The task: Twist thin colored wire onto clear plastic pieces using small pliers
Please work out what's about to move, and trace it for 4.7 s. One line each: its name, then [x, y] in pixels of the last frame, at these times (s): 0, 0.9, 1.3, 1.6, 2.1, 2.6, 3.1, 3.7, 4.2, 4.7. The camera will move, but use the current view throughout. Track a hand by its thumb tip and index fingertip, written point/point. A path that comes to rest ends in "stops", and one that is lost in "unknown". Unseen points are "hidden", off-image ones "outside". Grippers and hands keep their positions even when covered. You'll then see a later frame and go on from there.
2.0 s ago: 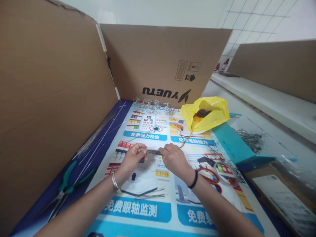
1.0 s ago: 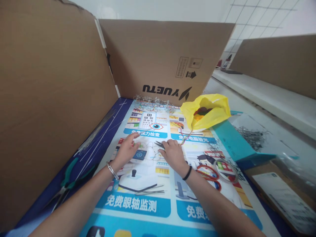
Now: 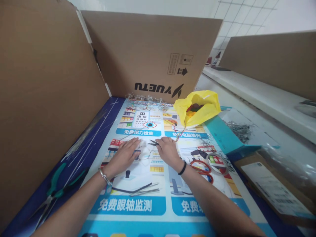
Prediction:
left hand: [138, 153]/[142, 141] [139, 159]/[144, 146] [139, 159]/[143, 145] [135, 150]/[138, 139] [136, 159]/[139, 159] [134, 161]/[134, 165] [134, 161]/[131, 163] [134, 156]/[140, 148] [137, 163]/[137, 148] [133, 160]/[136, 148]
right hand: [158, 146]/[156, 141] [146, 161]/[145, 151] [145, 161]/[145, 151] [155, 148]/[151, 145] [153, 152]/[151, 152] [153, 155]/[153, 156] [153, 154]/[154, 156] [151, 156]/[148, 155] [148, 157]/[146, 152] [148, 158]/[145, 152]

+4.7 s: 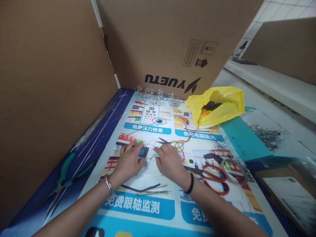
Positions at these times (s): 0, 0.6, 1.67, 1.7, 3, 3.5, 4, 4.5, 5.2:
left hand: [141, 157]/[145, 145] [138, 156]/[145, 145] [136, 152]/[138, 152] [136, 152]/[139, 151] [141, 153]/[145, 147] [154, 164]/[156, 151] [154, 166]/[156, 152] [153, 166]/[157, 151] [139, 145]/[143, 143]
right hand: [157, 157]/[154, 150] [159, 157]/[155, 149] [160, 153]/[156, 149] [160, 153]/[156, 149] [162, 151]/[158, 148] [157, 141]/[158, 141] [156, 140]/[156, 143] [153, 140]/[153, 143] [152, 140]/[153, 142]

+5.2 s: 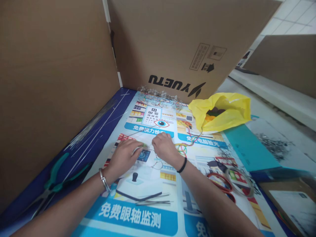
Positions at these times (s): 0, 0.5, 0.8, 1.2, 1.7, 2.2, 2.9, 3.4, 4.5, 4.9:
left hand: [141, 148]/[144, 146] [140, 149]/[144, 146] [139, 150]/[143, 146] [142, 148]/[146, 147] [147, 144]/[146, 146] [146, 144]/[145, 145] [145, 143]/[145, 144] [145, 143]/[145, 144] [139, 160]/[147, 151] [137, 160]/[146, 149]
right hand: [154, 143]/[154, 145] [153, 143]/[154, 145] [152, 143]/[153, 146] [156, 142]/[157, 144] [155, 145]/[156, 148] [155, 145]/[155, 148] [154, 145]/[154, 147] [154, 145]/[154, 146] [161, 157]/[155, 151] [161, 157]/[155, 151]

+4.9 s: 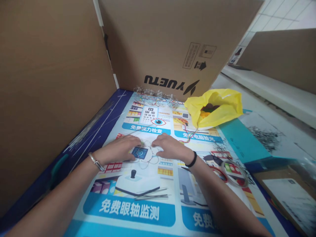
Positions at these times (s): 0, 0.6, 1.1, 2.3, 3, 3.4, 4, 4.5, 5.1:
flower-shaped wire frame: [150, 152] hidden hidden [149, 148] [149, 144] [153, 147] stops
left hand: [135, 157]/[143, 147] [154, 159]/[156, 153] [151, 161]/[156, 156] [133, 151]/[133, 151] [134, 140]/[132, 142] [125, 135]/[126, 136] [128, 145]/[131, 143] [125, 142]/[127, 144] [132, 140]/[133, 133]
right hand: [158, 154]/[153, 148] [144, 144]/[141, 137] [136, 157]/[135, 145] [159, 148]/[158, 145] [165, 144]/[165, 143] [146, 189]/[151, 180] [141, 197]/[145, 183] [148, 175]/[146, 178] [140, 195]/[140, 188]

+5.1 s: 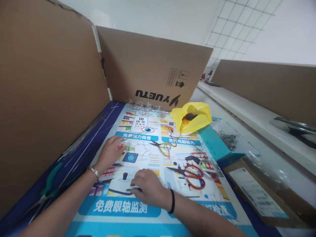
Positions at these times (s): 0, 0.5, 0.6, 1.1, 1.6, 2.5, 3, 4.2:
short thin wire piece: hidden hidden hidden hidden hidden [139, 179] [142, 165] [141, 161]
left hand: [124, 146]/[125, 140] [129, 138]/[130, 137] [128, 138]/[130, 137] [129, 140]/[132, 140] [129, 141]/[132, 140] [134, 159]/[136, 157] [137, 170]/[139, 170] [131, 166]/[133, 169]
right hand: [131, 192]/[131, 187] [132, 193]/[131, 187] [132, 200]/[134, 188] [139, 197]/[139, 199] [141, 193]/[140, 194] [141, 181]/[139, 183] [143, 168]/[142, 170] [146, 163]/[144, 167]

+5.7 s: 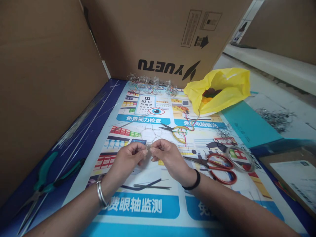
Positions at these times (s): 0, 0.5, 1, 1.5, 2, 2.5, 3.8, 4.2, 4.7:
short thin wire piece: [149, 148] [149, 148] [133, 139] hidden hidden hidden hidden hidden hidden
short thin wire piece: hidden hidden hidden hidden hidden [150, 186] [151, 165] [149, 161] [148, 153]
left hand: [149, 150]/[146, 152] [148, 150]/[146, 153] [134, 143]/[133, 143] [125, 145]/[127, 142] [129, 146]/[130, 144] [143, 153]/[146, 143] [144, 171]/[148, 175] [141, 171]/[146, 173] [139, 158]/[147, 158]
right hand: [150, 148]/[153, 150] [151, 148]/[153, 149] [153, 179]/[154, 168] [162, 181]/[163, 182] [165, 181]/[164, 186] [166, 187]/[162, 190] [159, 167]/[155, 169] [157, 167]/[155, 169] [152, 157]/[150, 160]

